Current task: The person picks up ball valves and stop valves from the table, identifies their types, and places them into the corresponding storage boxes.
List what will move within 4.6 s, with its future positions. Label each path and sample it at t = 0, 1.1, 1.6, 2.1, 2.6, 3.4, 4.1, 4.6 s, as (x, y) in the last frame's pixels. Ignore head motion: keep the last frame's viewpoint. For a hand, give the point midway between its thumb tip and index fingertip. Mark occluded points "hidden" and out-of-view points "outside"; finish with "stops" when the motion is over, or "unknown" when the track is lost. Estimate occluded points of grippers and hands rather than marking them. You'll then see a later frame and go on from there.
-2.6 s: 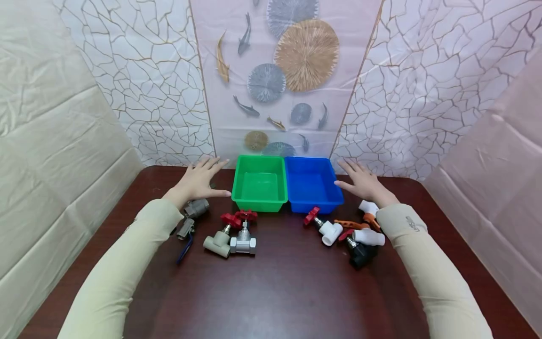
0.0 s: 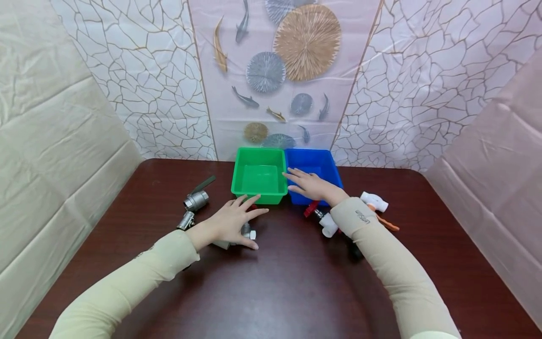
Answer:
silver metal stop valve with red handwheel: (246, 230) (246, 231) (249, 232) (253, 221) (258, 207) (260, 176) (262, 160) (267, 151)
left hand: (269, 226) (257, 234) (258, 236) (262, 228) (267, 215) (267, 183) (269, 165) (271, 153)

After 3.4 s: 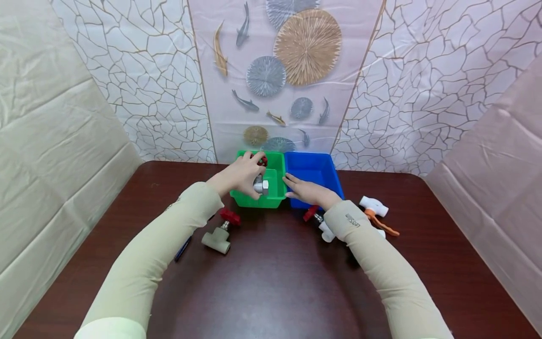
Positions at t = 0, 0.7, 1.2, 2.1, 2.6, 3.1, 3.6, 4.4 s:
silver metal stop valve with red handwheel: (260, 180) (262, 164) (267, 154) (270, 165) (270, 171) (267, 176) (268, 171) (269, 169)
left hand: (266, 187) (269, 169) (271, 157) (271, 166) (271, 172) (271, 176) (272, 170) (275, 167)

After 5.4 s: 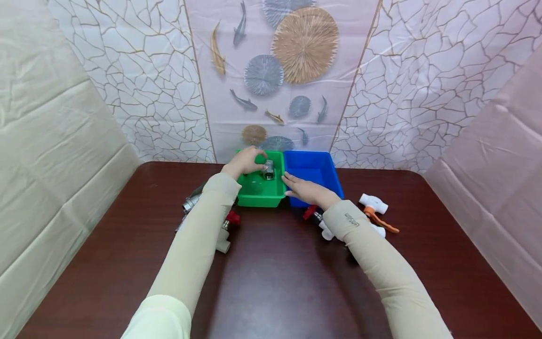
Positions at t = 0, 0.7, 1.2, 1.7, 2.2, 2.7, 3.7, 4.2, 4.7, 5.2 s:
beige plastic stop valve with red handwheel: (224, 235) (224, 235) (224, 235) (224, 235) (224, 235) (224, 235) (211, 236) (215, 234) (225, 238) (237, 231)
left hand: (272, 163) (253, 172) (246, 175) (237, 179) (222, 183) (213, 191) (212, 193) (221, 187) (226, 184) (234, 178)
right hand: (288, 185) (280, 188) (272, 190) (249, 208) (225, 218) (216, 225) (219, 237) (222, 233) (233, 236) (242, 228)

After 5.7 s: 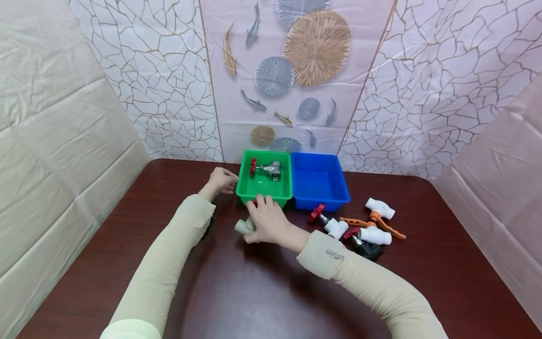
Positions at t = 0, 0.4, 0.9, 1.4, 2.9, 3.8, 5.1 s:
beige plastic stop valve with red handwheel: (248, 225) (253, 215) (255, 203) (256, 187) (254, 176) (251, 180) (251, 180)
right hand: (253, 222) (257, 211) (260, 201) (262, 184) (264, 171) stops

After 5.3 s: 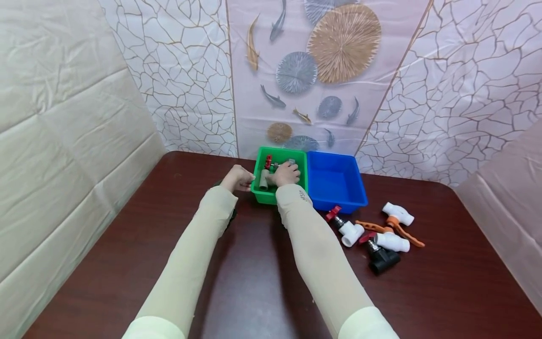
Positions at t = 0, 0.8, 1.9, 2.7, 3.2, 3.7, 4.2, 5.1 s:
left hand: (262, 179) (261, 178) (261, 177) (262, 174) (267, 172) (291, 180) (329, 210) (359, 229)
right hand: (283, 169) (284, 170) (292, 168) (317, 172) (341, 177) (362, 187) (375, 189) (401, 189)

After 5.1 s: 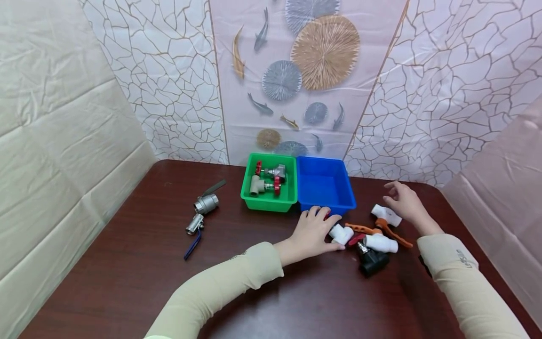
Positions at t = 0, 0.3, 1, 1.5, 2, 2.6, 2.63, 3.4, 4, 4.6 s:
white plastic stop valve with red handwheel: (338, 232) (338, 232) (340, 233) (340, 231) (339, 231) (331, 236) (331, 236) (312, 231) (302, 223) (292, 211)
left hand: (346, 231) (348, 230) (350, 235) (351, 236) (349, 237) (343, 243) (342, 243) (325, 237) (315, 228) (307, 216)
right hand: (387, 190) (393, 188) (393, 190) (388, 189) (385, 186) (376, 187) (375, 187) (360, 187) (343, 188) (313, 187)

